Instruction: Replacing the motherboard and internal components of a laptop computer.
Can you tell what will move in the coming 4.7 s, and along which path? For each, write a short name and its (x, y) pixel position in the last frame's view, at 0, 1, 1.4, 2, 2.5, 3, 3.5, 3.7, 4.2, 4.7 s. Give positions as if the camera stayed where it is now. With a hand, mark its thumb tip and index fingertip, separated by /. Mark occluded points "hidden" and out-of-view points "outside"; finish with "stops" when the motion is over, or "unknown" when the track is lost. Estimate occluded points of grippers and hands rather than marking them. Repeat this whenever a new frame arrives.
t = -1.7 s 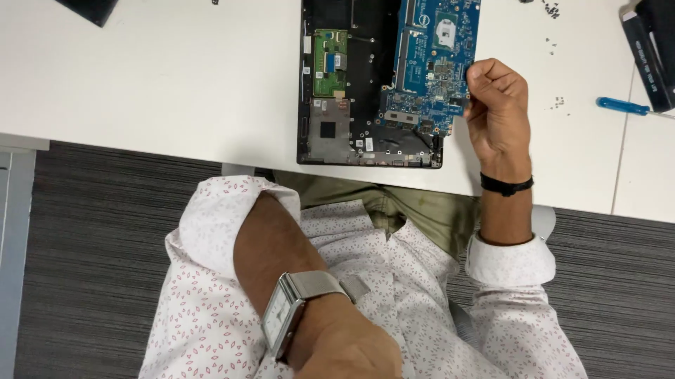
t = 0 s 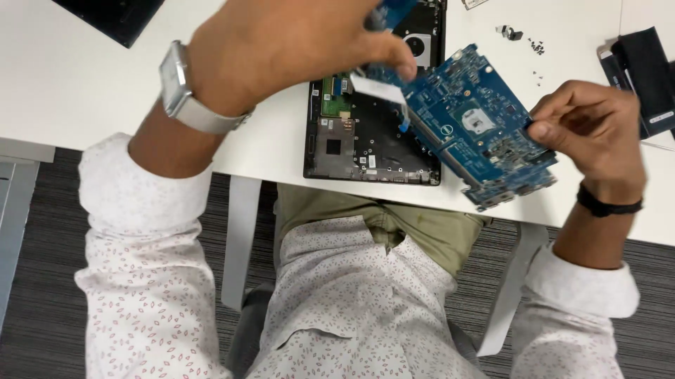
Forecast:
blue laptop motherboard: (456, 111) (407, 139) (407, 130) (397, 62) (383, 69) (372, 84) (363, 84) (361, 96) (376, 76) (375, 70)
left hand: (413, 50)/(375, 14) (433, 156)/(427, 96) (418, 162)/(433, 92) (367, 10)/(427, 13) (341, 16)/(409, 16) (349, 37)/(400, 36) (344, 44)/(386, 45) (350, 64)/(373, 72) (364, 50)/(377, 69) (362, 43)/(376, 59)
right hand: (534, 125)/(541, 127) (514, 7)/(512, 4) outside (489, 14)/(471, 21) (448, 21)/(438, 22) outside outside outside outside outside

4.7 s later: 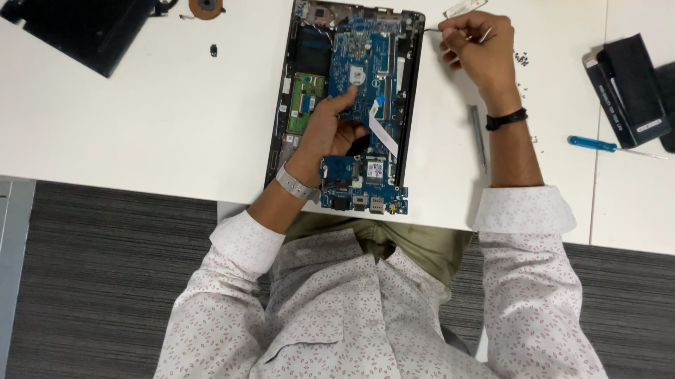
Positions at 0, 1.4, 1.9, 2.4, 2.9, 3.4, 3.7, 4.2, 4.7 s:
blue laptop motherboard: (366, 108) (375, 95) (372, 95) (371, 96) (371, 97) (368, 94) (372, 93) (375, 100) (383, 141)
left hand: (353, 85)/(366, 98) (370, 83)/(381, 76) (368, 82)/(367, 72) (366, 83)/(364, 76) (366, 84)/(364, 77) (363, 81)/(362, 77) (360, 74)/(366, 80) (362, 81)/(369, 84) (347, 168)/(355, 154)
right hand: (448, 26)/(443, 25) (417, 40)/(409, 51) (403, 52)/(399, 53) (402, 54)/(399, 56) (400, 55)/(398, 58) (401, 50)/(397, 54) (404, 46)/(400, 52) (408, 47)/(404, 57) (478, 102)/(458, 47)

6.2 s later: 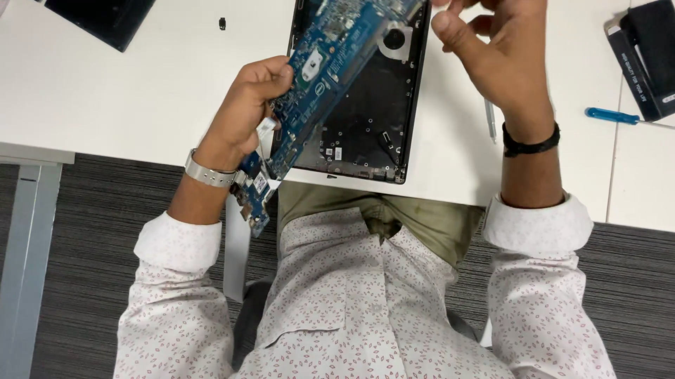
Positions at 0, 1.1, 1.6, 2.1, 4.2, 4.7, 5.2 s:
blue laptop motherboard: (311, 93) (282, 51) (282, 53) (305, 80) (279, 72) (326, 53) (374, 23)
open black laptop chassis: (356, 72) (356, 72) (356, 72) (355, 46) hidden (352, 62) (352, 62)
left hand: (295, 69)/(309, 82) (254, 24)/(270, 32) (256, 23)/(272, 36) (285, 55)/(301, 58) (242, 42)/(257, 49) (327, 3)/(308, 13) unknown
right hand: (434, 22)/outside (404, 80)/(404, 64) outside outside unknown

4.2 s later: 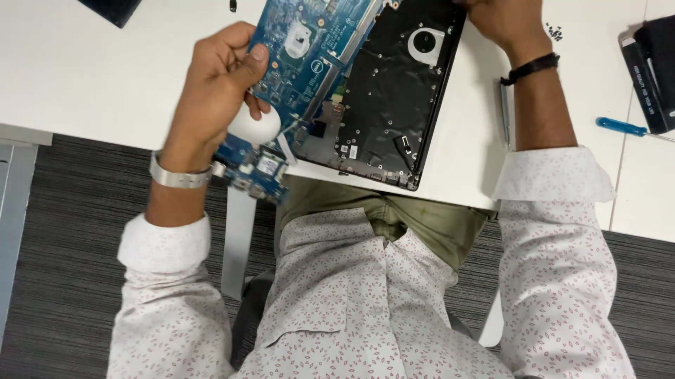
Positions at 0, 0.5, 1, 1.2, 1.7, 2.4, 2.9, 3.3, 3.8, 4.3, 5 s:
blue laptop motherboard: (297, 74) (342, 58) (390, 32) (387, 42) (378, 48) (382, 63) (382, 76) (385, 78) (385, 80) (387, 86) (386, 92)
left hand: (265, 42)/(278, 50) (346, 10)/(326, 19) unknown

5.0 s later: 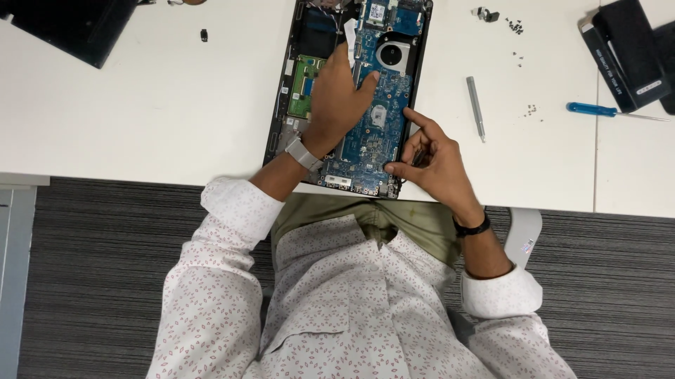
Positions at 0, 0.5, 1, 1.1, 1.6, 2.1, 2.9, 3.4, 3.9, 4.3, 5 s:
blue laptop motherboard: (376, 97) (377, 96) (379, 95) (380, 94) (376, 94) (376, 97) (383, 92) (385, 90) (383, 96) (363, 104) (364, 103)
open black laptop chassis: (348, 91) (348, 91) (348, 91) (348, 91) (348, 91) (348, 91) (359, 87) (359, 88) (358, 95) (338, 96) (333, 93)
left hand: (375, 72)/(359, 45) (371, 63)/(351, 64) (367, 64)/(350, 68) (368, 63)/(351, 67) (366, 66)/(349, 67) (366, 68)/(350, 70) (373, 110)/(346, 51) (373, 204)/(382, 160) (374, 208)/(382, 163) (312, 216)/(331, 167) (332, 133)/(328, 96)
right hand: (387, 169)/(404, 110) (395, 160)/(397, 118) (439, 25)/outside (424, 27)/(434, 10) (452, 1)/(450, 9) outside (407, 23)/outside (418, 9)/outside (416, 17)/outside (412, 48)/(433, 27) (417, 52)/(435, 29)

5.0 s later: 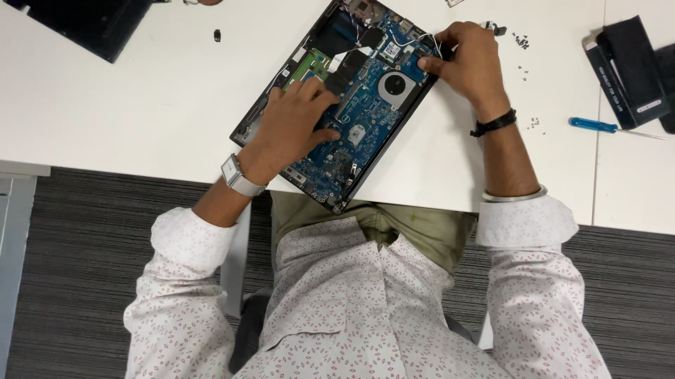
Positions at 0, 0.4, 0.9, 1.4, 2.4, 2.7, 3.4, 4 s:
blue laptop motherboard: (368, 114) (353, 143) (346, 132) (373, 142) (371, 143) (373, 147) stops
open black laptop chassis: (343, 100) (339, 118) (351, 106) (369, 118) (368, 120) (371, 124) stops
silver precision screwdriver: (487, 128) (487, 128) (487, 128) (487, 128) (487, 128) (487, 128) (496, 133) (540, 100)
left hand: (336, 141)/(334, 105) (319, 147)/(323, 107) (318, 107)/(330, 94) (347, 140)/(352, 115) (371, 163)/(368, 121) (375, 174)/(375, 126) (380, 174)/(373, 122) (383, 172)/(374, 122)
right hand: (421, 67)/(439, 46) (421, 130)/(454, 126) (411, 169)/(440, 178) (458, 150)/(472, 156) (411, 172)/(408, 159) (394, 187)/(389, 171) (495, 139)/(496, 134) (532, 103)/(530, 104)

